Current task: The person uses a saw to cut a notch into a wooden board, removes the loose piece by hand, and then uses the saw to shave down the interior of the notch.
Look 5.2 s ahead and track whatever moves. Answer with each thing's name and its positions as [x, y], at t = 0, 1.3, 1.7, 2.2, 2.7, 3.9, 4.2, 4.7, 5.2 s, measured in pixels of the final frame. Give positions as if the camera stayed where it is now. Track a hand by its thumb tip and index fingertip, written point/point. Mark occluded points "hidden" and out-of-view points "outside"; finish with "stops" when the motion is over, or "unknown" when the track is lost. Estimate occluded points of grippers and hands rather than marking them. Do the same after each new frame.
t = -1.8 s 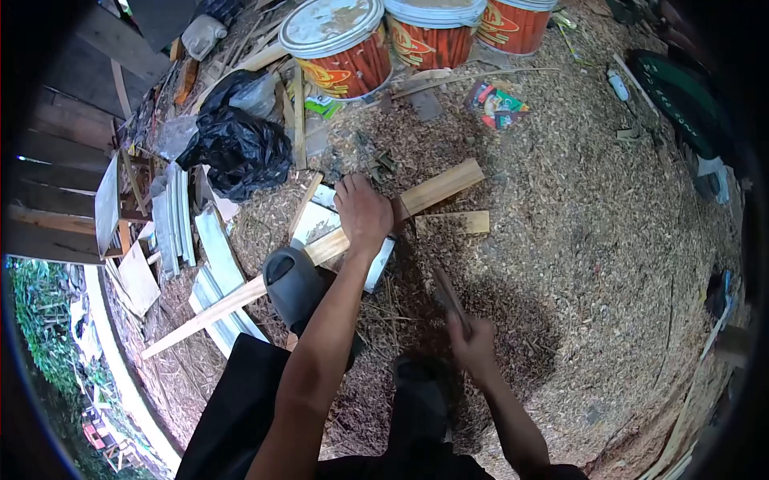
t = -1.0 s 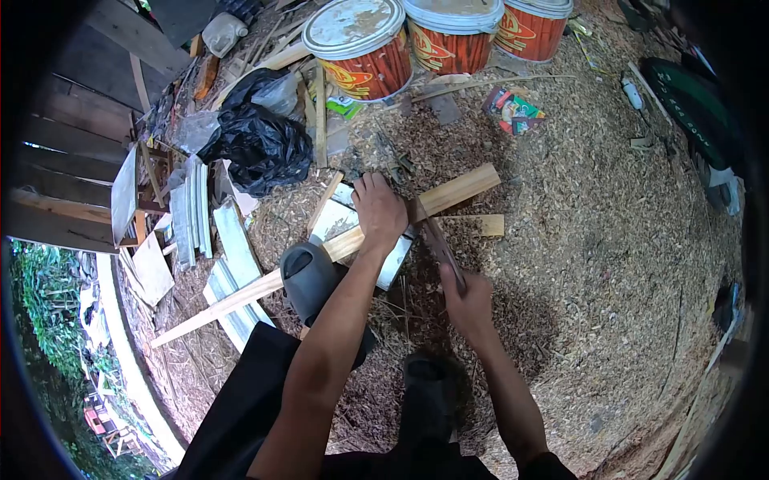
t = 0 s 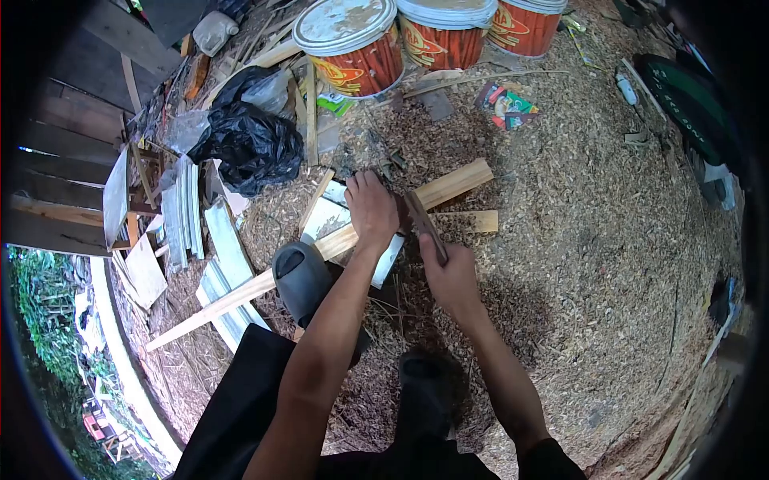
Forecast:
hand saw with wooden handle: [412, 202] [439, 249] [420, 200] [443, 247] [550, 245] [293, 338] stops
long wooden plank: [324, 247] [322, 250] [320, 248] [325, 249] [282, 271] stops
short yellowish wood piece: [464, 222] [464, 222] [464, 222] [464, 222] [464, 222] [436, 167] [362, 164] [345, 200] [366, 225]
short pale wood offcut: hidden hidden hidden [458, 186] [460, 188] [357, 157] [317, 179] [311, 185] [311, 185]
left hand: [385, 196]/[374, 181] [387, 190]/[377, 180] [381, 190]/[375, 181] [385, 189]/[374, 180] [428, 200]/[415, 179] [331, 176]/[325, 153] [294, 203]/[285, 188] [357, 219]/[343, 184] [359, 244]/[351, 215]
right hand: [430, 242]/[439, 273] [455, 303]/[455, 310] [436, 249]/[443, 277] [467, 295]/[477, 324] [543, 273]/[551, 281] [474, 186]/[469, 165] [408, 171]/[398, 151] [394, 175]/[395, 165] [419, 196]/[422, 195]

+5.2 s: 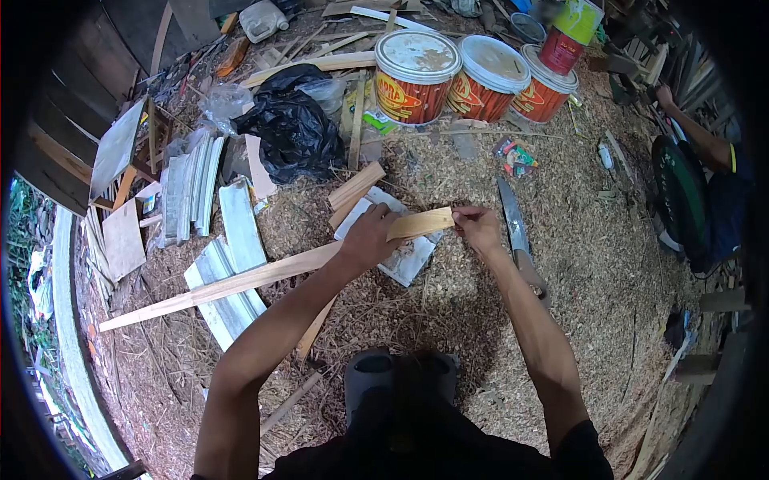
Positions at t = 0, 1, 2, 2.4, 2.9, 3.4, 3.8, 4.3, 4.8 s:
long wooden plank: [282, 269] [281, 268] [289, 266] [289, 266] [286, 267] [290, 266] [295, 263] [302, 261] [303, 261]
short yellowish wood piece: [419, 223] [420, 224] [443, 216] [442, 217] [438, 219] [440, 218] [452, 212] [462, 209] [466, 208]
left hand: [400, 242]/[399, 215] [400, 244]/[398, 220] [424, 235]/[422, 212] [423, 235]/[423, 212] [405, 241]/[404, 214] [414, 239]/[412, 214] [426, 232]/[425, 210] [438, 230]/[433, 205] [442, 231]/[436, 199]
right hand: [452, 212]/[452, 212] [446, 215]/[448, 215] [473, 209]/[473, 213] [470, 210]/[472, 212] [470, 207]/[472, 211] [470, 207]/[472, 209] [481, 202]/[482, 204] [491, 200]/[491, 202] [524, 269]/[536, 263]

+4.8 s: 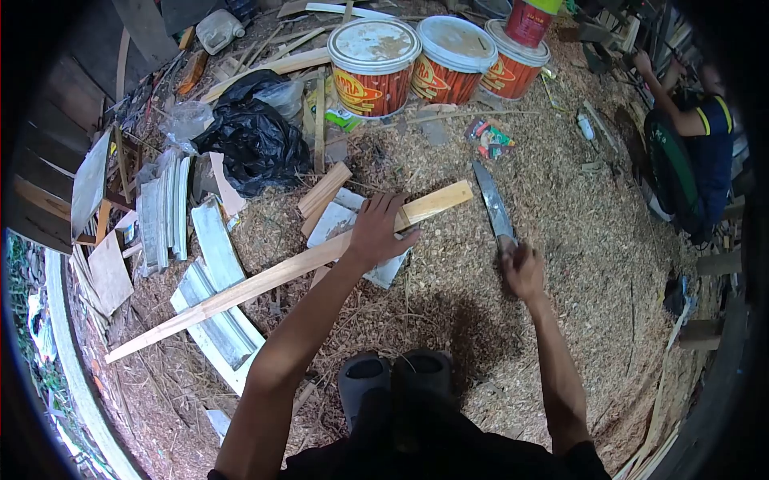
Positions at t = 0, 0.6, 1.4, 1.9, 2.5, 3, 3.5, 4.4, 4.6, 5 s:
hand saw with wooden handle: [501, 223] [515, 253] [425, 263] [420, 248] [419, 246] [423, 246] [421, 240] [417, 237] [425, 252] [421, 245]
left hand: [416, 228]/[406, 194] [394, 216]/[389, 208] [398, 221]/[388, 208] [394, 222]/[387, 206] [397, 219]/[386, 210] [398, 220]/[385, 214] [395, 221]/[386, 211] [402, 218]/[388, 210] stops
right hand: [509, 255]/[521, 248] [519, 276]/[517, 289] [439, 314]/[440, 315] [438, 312]/[439, 314] [439, 309]/[439, 311] [444, 306]/[446, 311] [443, 306]/[443, 310] [441, 299]/[441, 305] [448, 316]/[449, 323] [443, 306]/[449, 319]

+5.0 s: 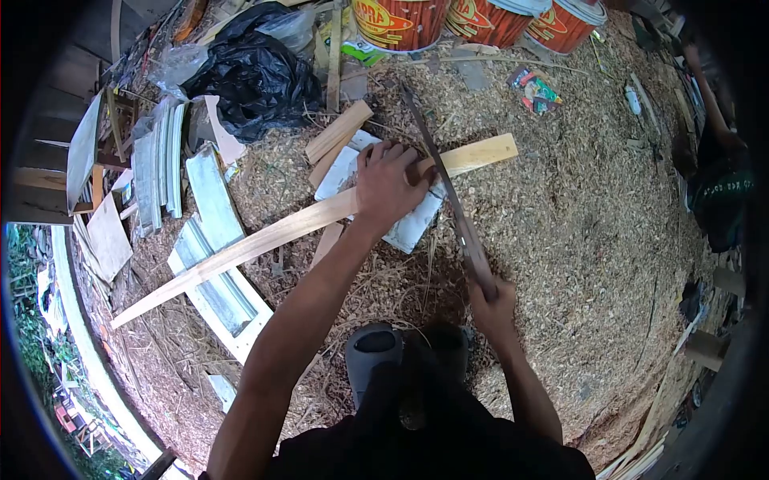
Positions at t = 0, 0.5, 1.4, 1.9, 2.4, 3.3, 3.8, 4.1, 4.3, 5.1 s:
hand saw with wooden handle: [457, 210] [455, 207] [449, 190] [449, 191] [447, 187] [442, 175] [442, 171] [458, 224] [442, 176] [458, 223]
right hand: [472, 282]/[476, 296] [473, 285]/[471, 292] [465, 263]/[466, 274] [465, 263]/[470, 276] [463, 258]/[463, 268] [459, 251]/[463, 265] [460, 245]/[463, 260] [471, 299]/[474, 310] [459, 249]/[463, 266] [469, 307]/[470, 315]

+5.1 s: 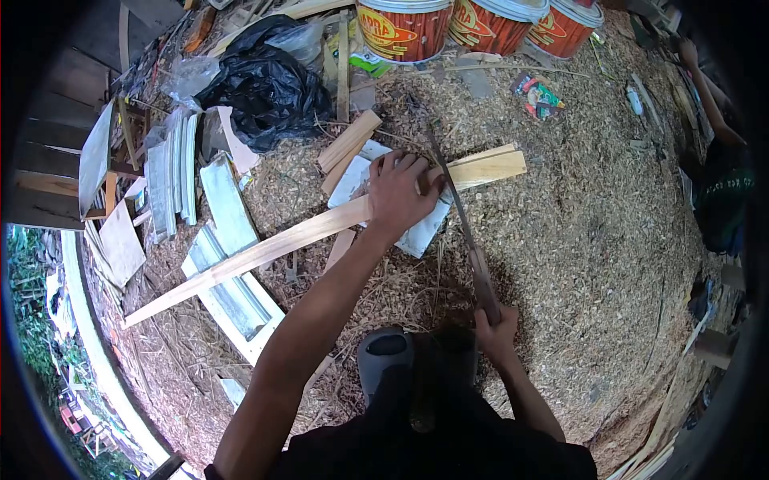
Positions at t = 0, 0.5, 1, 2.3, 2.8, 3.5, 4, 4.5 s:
hand saw with wooden handle: [466, 228] [465, 229] [467, 231] [452, 185] [451, 183] [466, 225] [460, 209] [453, 185]
short yellowish wood piece: [488, 169] [489, 198] stops
right hand: [477, 309]/[479, 318] [476, 306]/[478, 315] [481, 312]/[482, 321] [468, 253]/[477, 273] [469, 253]/[472, 270] [480, 309]/[480, 317] [476, 286]/[479, 298] [469, 255]/[474, 273]

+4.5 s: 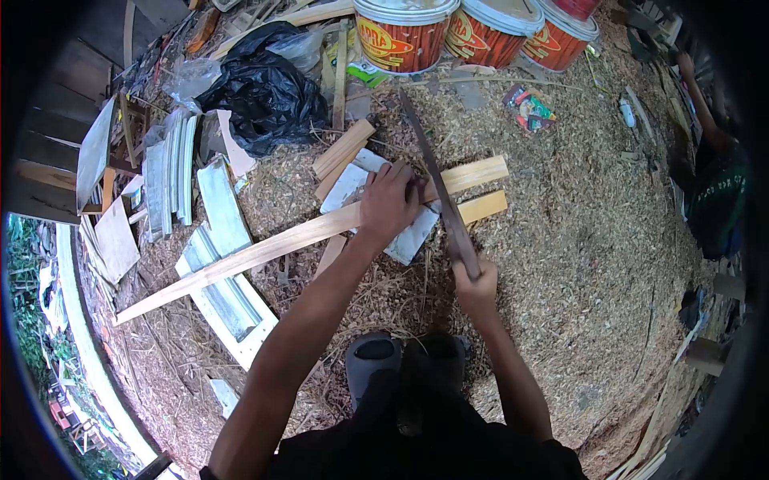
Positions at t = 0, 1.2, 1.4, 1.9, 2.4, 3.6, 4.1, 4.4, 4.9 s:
hand saw with wooden handle: [442, 194] [447, 213] [458, 245] [459, 246] [457, 243] [457, 243] [462, 258] [436, 187] [443, 199]
right hand: [456, 263]/[461, 280] [458, 286]/[464, 299] [472, 330]/[473, 337] [470, 330]/[470, 336] [468, 327]/[470, 336] [467, 321]/[467, 326] [467, 332]/[468, 338] [448, 258]/[454, 271] [451, 266]/[454, 278]

